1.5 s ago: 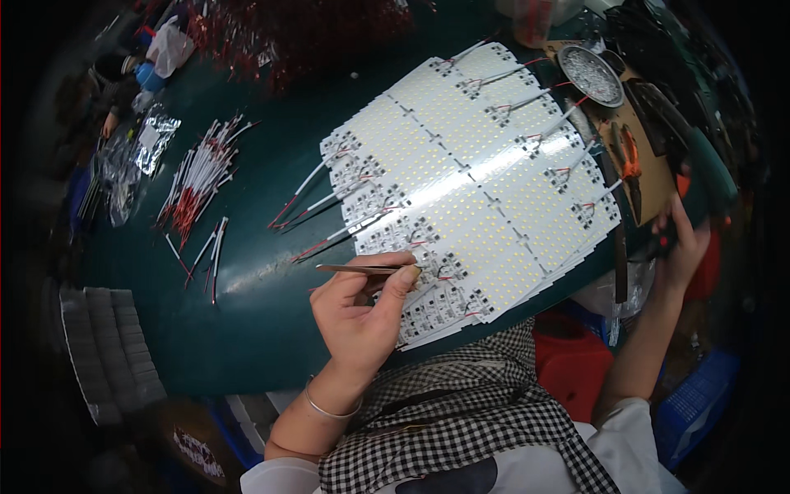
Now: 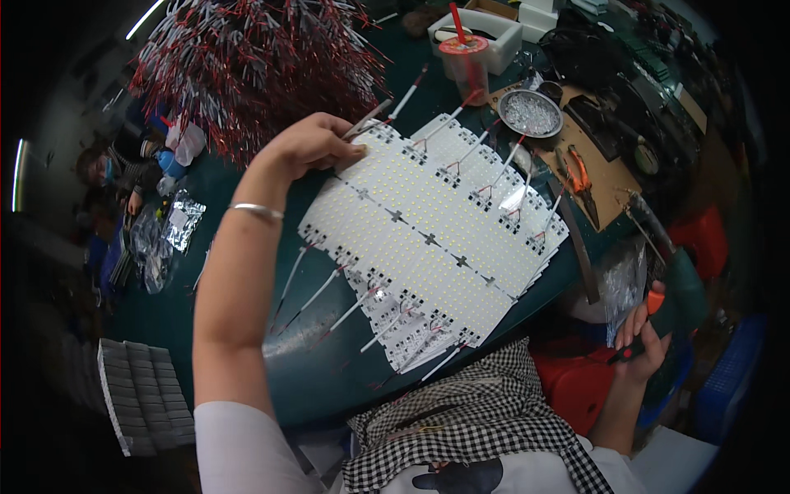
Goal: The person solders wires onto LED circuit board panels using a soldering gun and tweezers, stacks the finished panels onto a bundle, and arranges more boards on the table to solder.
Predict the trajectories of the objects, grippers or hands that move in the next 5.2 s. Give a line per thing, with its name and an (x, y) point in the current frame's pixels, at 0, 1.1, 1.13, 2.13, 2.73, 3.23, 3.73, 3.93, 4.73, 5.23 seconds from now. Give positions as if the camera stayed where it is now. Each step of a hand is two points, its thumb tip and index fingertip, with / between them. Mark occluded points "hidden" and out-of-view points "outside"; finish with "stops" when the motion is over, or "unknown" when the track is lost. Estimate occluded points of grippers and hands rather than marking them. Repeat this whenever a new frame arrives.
green soldering gun: (679, 287) (684, 283) (684, 284) (643, 296) (635, 277) (645, 276) (633, 276) (626, 273) (613, 266) (610, 264)
metal tweezers: (367, 120) (356, 379) (354, 365) (447, 239) (448, 211) (446, 207) (449, 212) (450, 215) stops
LED panel with attached wires: (426, 237) (436, 266) stops
left hand: (361, 153)/(358, 150) (357, 385)/(372, 386) (359, 373)/(373, 370) (475, 244)/(476, 231) (475, 215)/(475, 203) (473, 213)/(472, 203) (477, 216)/(475, 204) stops
right hand: (649, 324)/(656, 280) (644, 327)/(650, 278) (644, 328)/(650, 277) (619, 339)/(617, 296) (608, 320)/(608, 286) (622, 318)/(632, 278) (614, 319)/(631, 274) (609, 318)/(626, 271) (597, 314)/(612, 275) (595, 310)/(608, 278)

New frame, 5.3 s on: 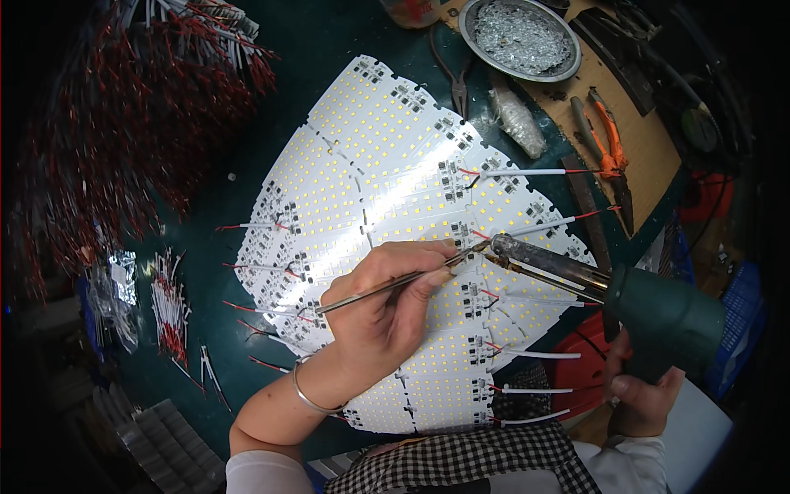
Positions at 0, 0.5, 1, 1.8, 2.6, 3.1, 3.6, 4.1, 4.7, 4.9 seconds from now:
green soldering gun: (642, 305) (643, 299) (643, 300) (693, 285) (646, 294) (684, 275) (660, 291) (706, 281) (743, 261) (751, 246)
metal tweezers: (391, 284) (391, 283) (391, 283) (391, 279) (389, 280) (391, 278) (387, 278) (355, 242) (245, 344) (235, 366)
right hand: (609, 386)/(635, 312) (611, 381)/(638, 307) (609, 386)/(643, 312) (652, 382)/(677, 289) (617, 381)/(645, 303) (648, 373)/(672, 285) (631, 378)/(655, 292) (670, 368)/(684, 284) (713, 339)/(719, 265) (715, 342)/(718, 264)

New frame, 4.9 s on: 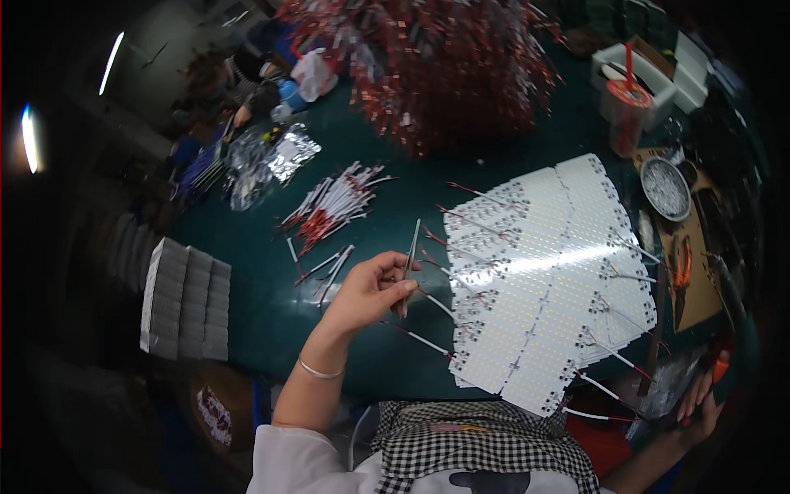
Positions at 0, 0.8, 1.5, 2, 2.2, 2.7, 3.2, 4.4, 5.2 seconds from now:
green soldering gun: (744, 336) hidden hidden hidden hidden hidden hidden (630, 424) (618, 420)
metal tweezers: (410, 266) (658, 142) (665, 226) hidden hidden hidden hidden hidden hidden
LED panel with attached wires: (541, 303) (541, 303) (541, 303) (541, 303) (533, 303) (493, 271) (469, 246) (561, 282) (561, 282)
left hand: (411, 285)/(414, 268) (659, 146)/(662, 143) (664, 229)/(670, 220) (492, 400)/(497, 412) (501, 390)/(513, 396) (432, 350)/(430, 312) (345, 203)/(359, 178) (496, 359)/(505, 347) (492, 362)/(514, 348)

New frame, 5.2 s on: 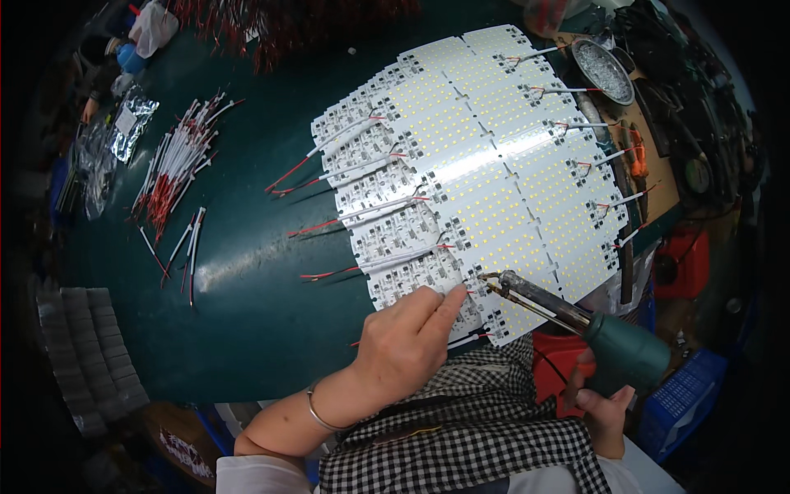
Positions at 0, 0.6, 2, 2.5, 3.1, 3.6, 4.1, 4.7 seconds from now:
green soldering gun: (617, 342) (613, 342) (605, 346) (615, 344) (671, 315) (666, 319) (689, 304) (721, 209)
left hand: (435, 313)/(462, 289) (437, 312)/(463, 290) (445, 307)/(465, 288) (440, 312)/(465, 283) (441, 310)/(466, 285) (439, 307)/(466, 285) (435, 311)/(470, 284) (397, 326)/(405, 309)
right hand: (576, 395)/(587, 345) (574, 398)/(585, 354) (567, 395)/(582, 355) (572, 403)/(582, 345) (634, 377)/(634, 319) (627, 379)/(628, 322) (657, 359)/(657, 303) (726, 230)/(709, 207)

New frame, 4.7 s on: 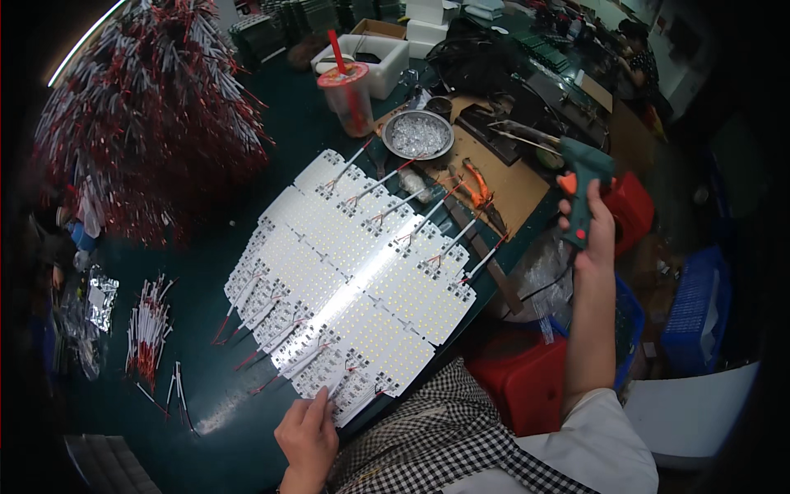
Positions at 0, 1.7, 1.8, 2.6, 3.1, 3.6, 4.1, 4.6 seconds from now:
LED panel with attached wires: (349, 278) (283, 49) (261, 18) (115, 3) (120, 14) (126, 23) (123, 31) (118, 32)
left hand: (326, 406)/(323, 393) (91, 202)/(104, 173) (67, 191)/(82, 161) unknown
right hand: (597, 181)/(571, 174) (527, 178)/(533, 141) (519, 132)/(522, 99) outside outside outside outside outside

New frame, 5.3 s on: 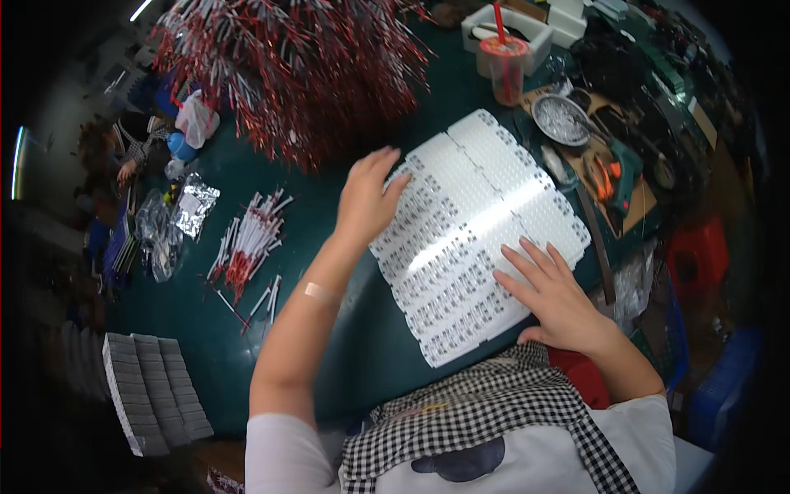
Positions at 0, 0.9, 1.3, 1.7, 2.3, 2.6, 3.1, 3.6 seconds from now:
flat dark metal bar: (597, 241) (597, 241) (597, 241) (597, 241) (610, 231) (509, 199) (507, 200) (506, 211)
small bunch of white and red wires: (265, 303) (265, 303) (265, 303) (265, 303) (265, 303) (265, 303) (271, 294) (256, 248)
left hand: (402, 177)/(393, 154) (446, 207)/(425, 159) (478, 333)/(480, 261) (479, 331)/(479, 264) (425, 373)/(404, 308) (432, 360)/(421, 307) (291, 300)/(270, 293) (275, 248)/(254, 243)
right hand: (528, 334)/(505, 275) (530, 309)/(535, 273) (571, 257)/(578, 222) (594, 243)/(601, 216) (602, 235)/(612, 230) (508, 206)/(520, 198) (505, 207)/(511, 186) (614, 209)/(618, 198)

